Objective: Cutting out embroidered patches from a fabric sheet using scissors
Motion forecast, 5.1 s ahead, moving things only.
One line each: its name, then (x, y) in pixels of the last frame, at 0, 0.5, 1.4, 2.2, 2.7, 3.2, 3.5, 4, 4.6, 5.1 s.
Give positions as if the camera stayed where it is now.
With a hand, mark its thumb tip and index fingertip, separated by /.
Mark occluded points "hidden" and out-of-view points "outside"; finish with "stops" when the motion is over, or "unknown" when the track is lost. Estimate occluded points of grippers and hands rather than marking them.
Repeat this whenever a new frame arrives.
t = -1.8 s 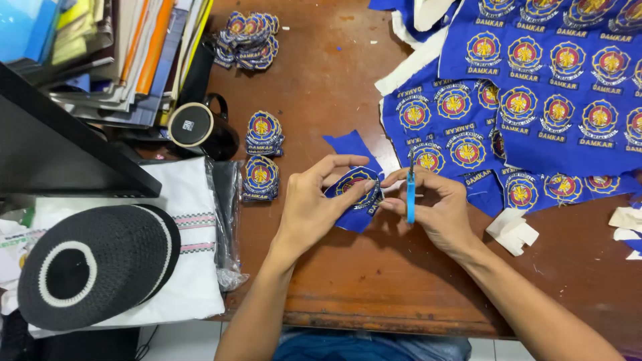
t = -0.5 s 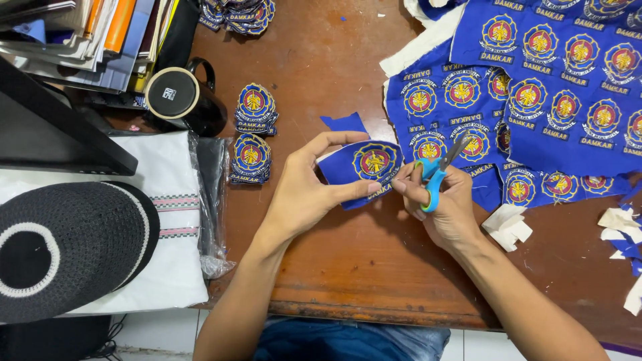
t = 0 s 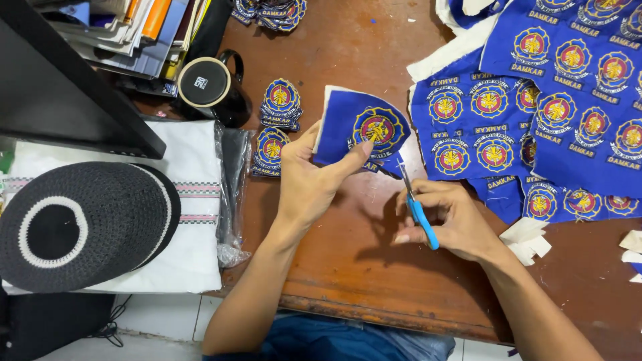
blue fabric piece with one embroidered patch: (366, 130) (406, 145) (413, 146) (415, 144) (409, 134) (411, 133) (410, 135) (412, 138) (412, 141) (415, 146)
left hand: (372, 148)/(361, 131) (387, 164)/(382, 151) (388, 161)/(379, 148) (391, 161)/(382, 149) (397, 156)/(385, 150) (400, 158)/(388, 153) (398, 161)/(385, 158) (394, 163)/(384, 155) (388, 162)/(380, 152) (392, 166)/(386, 153)

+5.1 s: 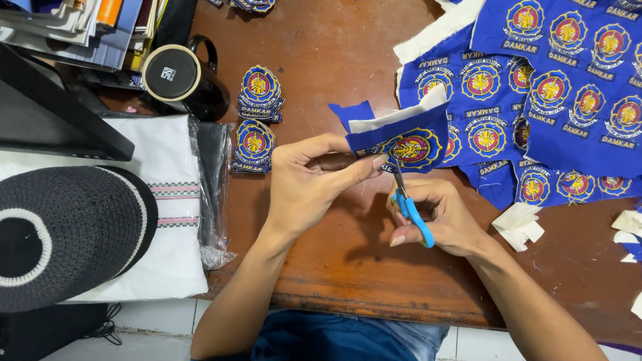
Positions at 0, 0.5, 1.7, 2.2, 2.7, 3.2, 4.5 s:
blue fabric piece with one embroidered patch: (403, 139) (405, 140) (413, 156) stops

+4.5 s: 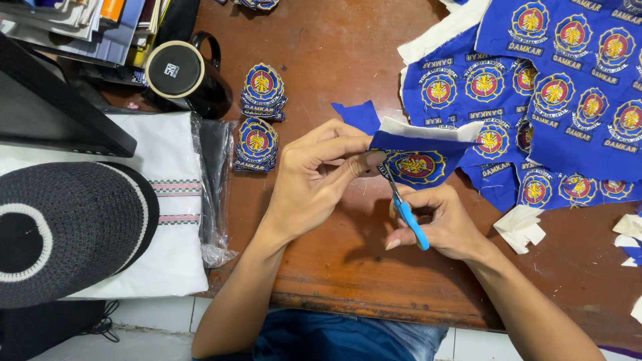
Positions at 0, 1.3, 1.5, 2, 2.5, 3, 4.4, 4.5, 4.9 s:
blue-handled scissors: (401, 207) (418, 207) (421, 204) (420, 199) (418, 200) (419, 200) (414, 202) stops
blue fabric piece with one embroidered patch: (418, 156) (409, 138) (405, 139) (383, 168) (377, 172) (377, 173) (369, 177) stops
left hand: (375, 153)/(382, 151) (395, 165)/(384, 152) (388, 171)/(374, 158) (403, 175)/(392, 160) (396, 166)/(383, 160) (394, 172)/(384, 161) (389, 177)/(381, 171) stops
right hand: (381, 244)/(408, 236) (414, 256)/(399, 238) (420, 252)/(401, 238) (401, 232)/(406, 225) (400, 234)/(399, 224) (400, 236)/(406, 225) (399, 241)/(410, 230) (399, 240)/(412, 230) (399, 243)/(418, 230)

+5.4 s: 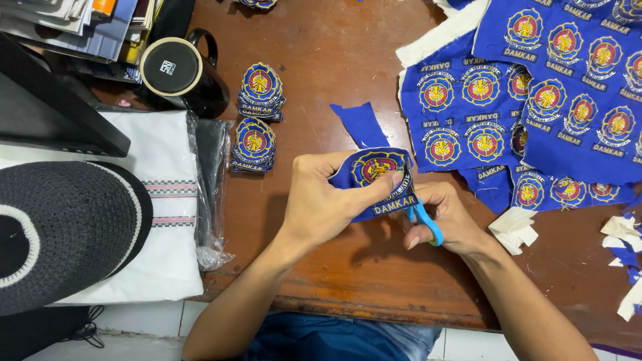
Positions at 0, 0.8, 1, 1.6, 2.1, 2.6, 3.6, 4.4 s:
left hand: (396, 179)/(389, 169) (400, 182)/(391, 169) (398, 183)/(391, 169) (403, 184)/(394, 164) (399, 182)/(393, 168) (397, 186)/(389, 172) (389, 193)/(383, 182) (391, 195)/(384, 185)

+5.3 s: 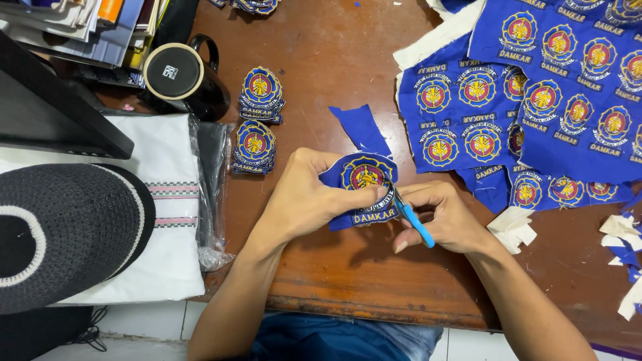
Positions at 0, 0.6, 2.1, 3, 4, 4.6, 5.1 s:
blue-handled scissors: (405, 210) (410, 209) (413, 210) (418, 211) (420, 214) stops
blue fabric piece with one embroidered patch: (360, 187) (366, 187) (382, 190) (383, 199) (388, 201) (388, 200) (392, 197)
left hand: (380, 194)/(375, 186) (386, 180)/(380, 182) (404, 184)/(394, 189) (400, 184)/(394, 178) (405, 186)/(396, 173) (405, 184)/(399, 172) (407, 178)/(400, 169)
right hand: (383, 249)/(411, 234) (402, 252)/(418, 232) (403, 248)/(426, 235) (401, 255)/(420, 238) (402, 245)/(422, 236) (395, 244)/(415, 233) (395, 237)/(411, 229)

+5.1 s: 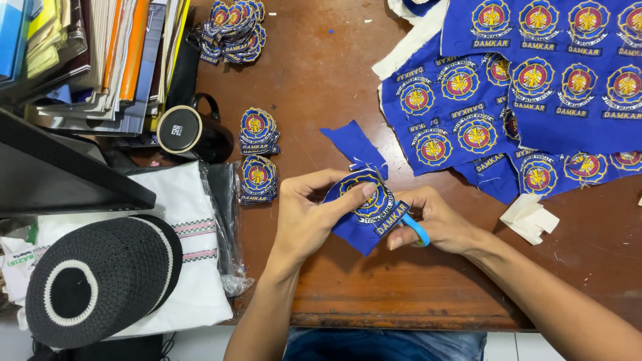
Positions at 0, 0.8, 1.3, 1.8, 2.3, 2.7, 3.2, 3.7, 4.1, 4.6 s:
blue fabric piece with one embroidered patch: (363, 208) (360, 209) (359, 211) (358, 210) (353, 213) (352, 215) (348, 220) stops
left hand: (374, 188)/(367, 180) (374, 189)/(368, 180) (373, 191)/(365, 182) (372, 186)/(369, 181) (370, 188)/(365, 185) (366, 193)/(362, 189) (363, 199)/(359, 194) stops
right hand: (376, 245)/(394, 234) (374, 246)/(376, 233) (373, 246)/(370, 230) (373, 248)/(370, 228) (368, 249)/(384, 238) (364, 252)/(391, 238) (373, 257)/(396, 240) (376, 258)/(400, 241) (369, 264)/(396, 245) (364, 264)/(388, 244)

